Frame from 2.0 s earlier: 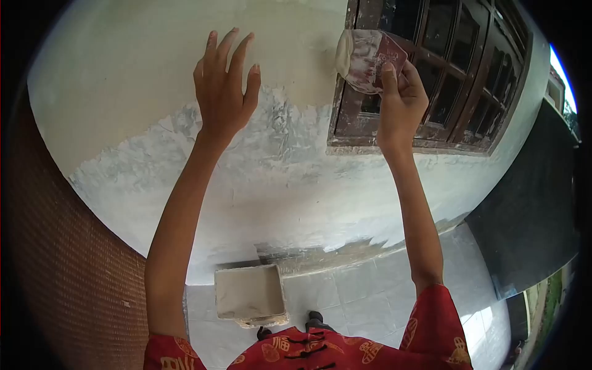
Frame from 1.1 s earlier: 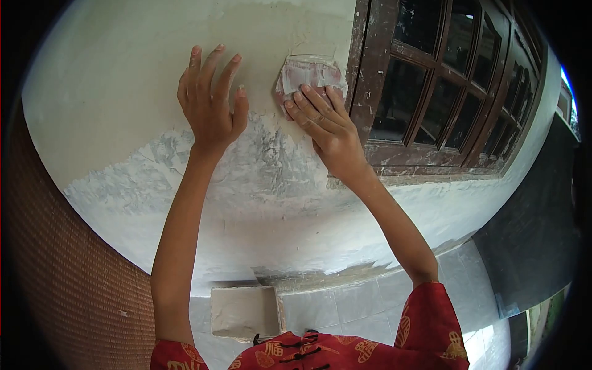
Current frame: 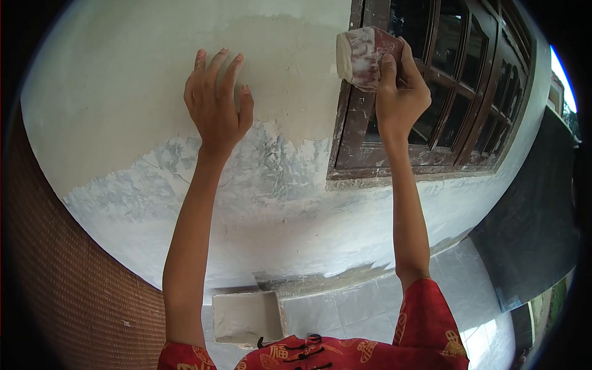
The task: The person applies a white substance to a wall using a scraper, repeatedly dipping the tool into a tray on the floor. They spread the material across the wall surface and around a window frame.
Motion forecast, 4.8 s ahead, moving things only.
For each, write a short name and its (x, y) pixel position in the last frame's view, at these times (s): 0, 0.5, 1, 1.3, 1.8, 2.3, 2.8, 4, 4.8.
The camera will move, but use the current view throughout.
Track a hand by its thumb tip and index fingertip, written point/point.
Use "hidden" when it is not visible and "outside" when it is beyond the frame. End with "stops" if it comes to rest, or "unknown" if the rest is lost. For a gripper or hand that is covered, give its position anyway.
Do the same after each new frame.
red plaster-coated scraper: (368, 58) (386, 59) (342, 71) (357, 66) (325, 64) (357, 70) (384, 71) (365, 65) (361, 82)
right hand: (385, 57)/(399, 38) (401, 59)/(415, 43) (370, 73)/(383, 54) (379, 67)/(392, 48) (352, 63)/(366, 43) (375, 72)/(386, 55) (401, 71)/(411, 58) (382, 66)/(393, 54) (379, 83)/(390, 69)

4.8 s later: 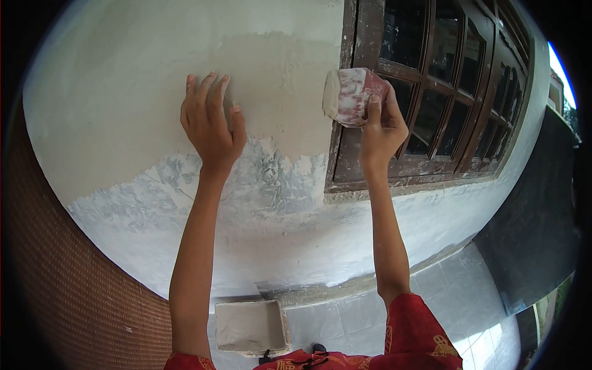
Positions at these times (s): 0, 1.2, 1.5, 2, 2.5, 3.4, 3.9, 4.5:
red plaster-coated scraper: (355, 96) (317, 93) (351, 77) (307, 70) (342, 83) (364, 70) (376, 65) (322, 61)
right hand: (373, 96)/(384, 81) (339, 94)/(351, 75) (376, 81)/(388, 67) (337, 68)/(354, 49) (362, 81)/(374, 67) (383, 71)/(394, 58) (396, 69)/(403, 56) (351, 57)/(360, 40)

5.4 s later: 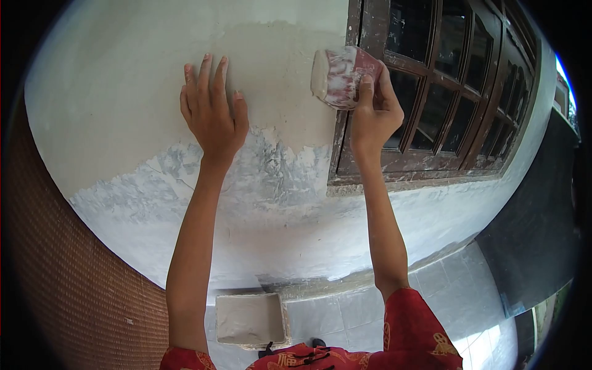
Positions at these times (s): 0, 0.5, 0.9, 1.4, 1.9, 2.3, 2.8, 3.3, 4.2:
red plaster-coated scraper: (346, 78) (371, 89) (366, 92) (382, 81) (375, 79) (369, 90) (332, 61) (328, 95) (365, 87)
right hand: (358, 77)/(373, 63) (390, 94)/(402, 83) (380, 92)/(391, 80) (395, 82)/(404, 72) (398, 86)/(408, 74) (390, 95)/(400, 82) (369, 61)/(379, 47) (351, 95)/(362, 78) (390, 89)/(395, 77)

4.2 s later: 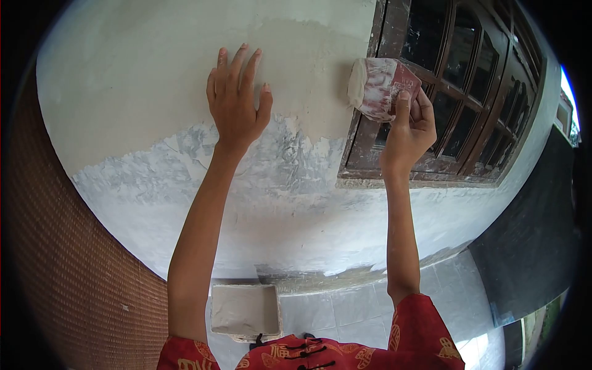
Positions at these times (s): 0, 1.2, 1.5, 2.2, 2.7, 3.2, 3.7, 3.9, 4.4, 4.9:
red plaster-coated scraper: (383, 89) (288, 265) (200, 304) (222, 296) (237, 316) (224, 321) (219, 323) (219, 325) (220, 328) (224, 326)
left hand: (262, 84)/(259, 53) (73, 211)/(42, 158) (82, 249)/(55, 215) (173, 288)/(165, 272) (207, 322)/(200, 312) (211, 328)/(206, 323) (212, 329)/(211, 324) stops
right hand: (406, 93)/(409, 83) (372, 317)/(401, 258) (232, 344)/(251, 315) (225, 299)/(234, 294) (242, 316)/(241, 311) (229, 322)/(224, 317) (225, 324)/(219, 320) (226, 326)/(219, 322) (226, 328)/(221, 324) (226, 322)/(223, 319)

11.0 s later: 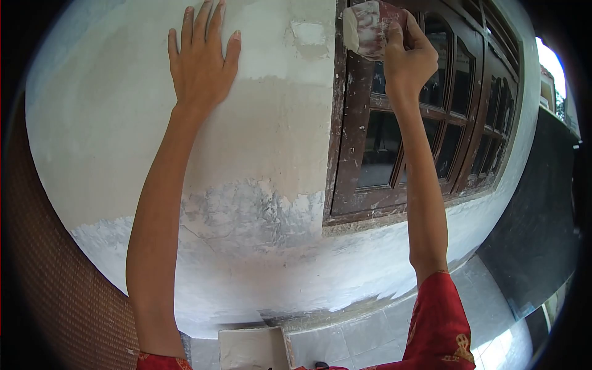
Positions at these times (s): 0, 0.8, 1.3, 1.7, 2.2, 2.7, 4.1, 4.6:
red plaster-coated scraper: (374, 30) (375, 34) (314, 28) (332, 31) (374, 26) (361, 17) (368, 35) (372, 28)
left hand: (231, 38)/(212, 6) (235, 35)/(225, 2) unknown
right hand: (394, 20)/(405, 6) (393, 29)/(402, 18) (345, 11)/outside (359, 17)/(368, 4) (396, 19)/(406, 11) (385, 11)/(387, 1) (388, 32)/(397, 23) (394, 26)/(402, 17)

